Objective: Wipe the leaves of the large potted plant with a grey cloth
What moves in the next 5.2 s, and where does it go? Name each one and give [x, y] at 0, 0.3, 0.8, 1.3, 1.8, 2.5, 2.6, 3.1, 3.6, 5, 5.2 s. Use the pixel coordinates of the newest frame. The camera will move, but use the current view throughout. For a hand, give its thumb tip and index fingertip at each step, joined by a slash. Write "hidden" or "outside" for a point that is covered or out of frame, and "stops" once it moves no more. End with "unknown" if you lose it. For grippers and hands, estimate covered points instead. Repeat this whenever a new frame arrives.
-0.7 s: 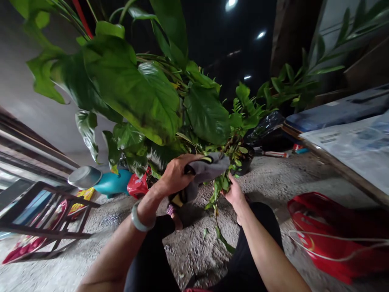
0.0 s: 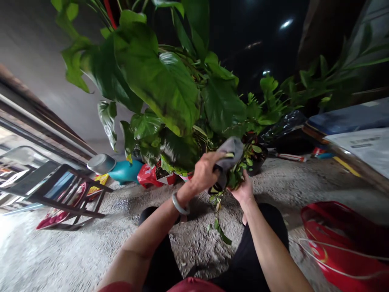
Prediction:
grey cloth with black and yellow trim: [228, 159] [215, 191] [217, 179] [208, 168] [192, 225] [186, 197] [181, 192] [141, 158] [126, 128] [125, 172] [117, 115]
left hand: [213, 175]/[225, 162] [204, 187]/[218, 177] [202, 182]/[219, 169] [194, 170]/[204, 155] [182, 216]/[198, 206] [180, 209]/[184, 188] [179, 208]/[176, 182] [142, 198]/[142, 177] [130, 156]/[137, 155] [135, 155]/[135, 156] [136, 156]/[136, 156]
right hand: [241, 169]/[233, 170] [241, 167]/[232, 168] [237, 167]/[231, 167] [236, 167]/[229, 171] [238, 179]/[232, 180] [194, 214]/[198, 201] [178, 219]/[186, 198] [132, 160]/[147, 143] [117, 132]/[130, 112] [115, 160]/[117, 148] [115, 127]/[120, 108]

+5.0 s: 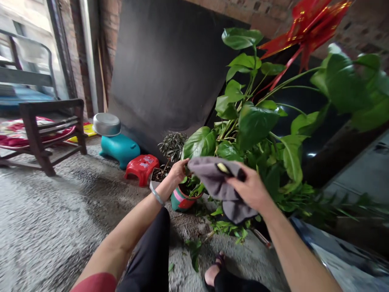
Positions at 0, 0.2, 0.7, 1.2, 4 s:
grey cloth with black and yellow trim: [224, 183] [251, 148] [244, 174] [236, 174] [246, 191]
left hand: [190, 159]/[189, 160] [192, 160]/[191, 160] [185, 164]/[186, 167] [198, 176]/[194, 178] [198, 187]/[197, 191]
right hand: [227, 172]/[226, 162] [244, 153]/[251, 144] [244, 172]/[248, 164] [237, 179]/[241, 170] [244, 191]/[251, 190]

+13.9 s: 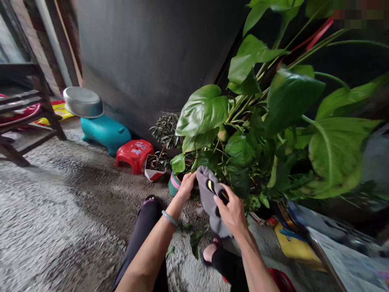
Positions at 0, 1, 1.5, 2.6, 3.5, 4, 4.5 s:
grey cloth with black and yellow trim: [213, 199] [259, 174] [257, 150] hidden [247, 221] [306, 228] [279, 243]
left hand: [200, 170]/[197, 177] [197, 154]/[196, 156] [203, 167]/[202, 171] [212, 171]/[211, 166] [209, 145]/[208, 140] [221, 192]/[228, 182] [239, 182]/[232, 181]
right hand: [217, 192]/[216, 183] [271, 164]/[279, 159] [258, 154]/[262, 146] unknown

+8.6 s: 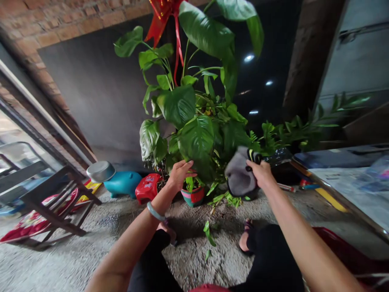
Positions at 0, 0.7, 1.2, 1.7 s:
grey cloth with black and yellow trim: [242, 172] [223, 203] [201, 201] [200, 175]
left hand: [197, 161]/[193, 166] [197, 188]/[192, 180] [199, 200]/[198, 193] [200, 171]/[194, 166]
right hand: [246, 156]/[249, 159] [224, 195]/[225, 191] [207, 193]/[207, 189] [212, 176]/[214, 180]

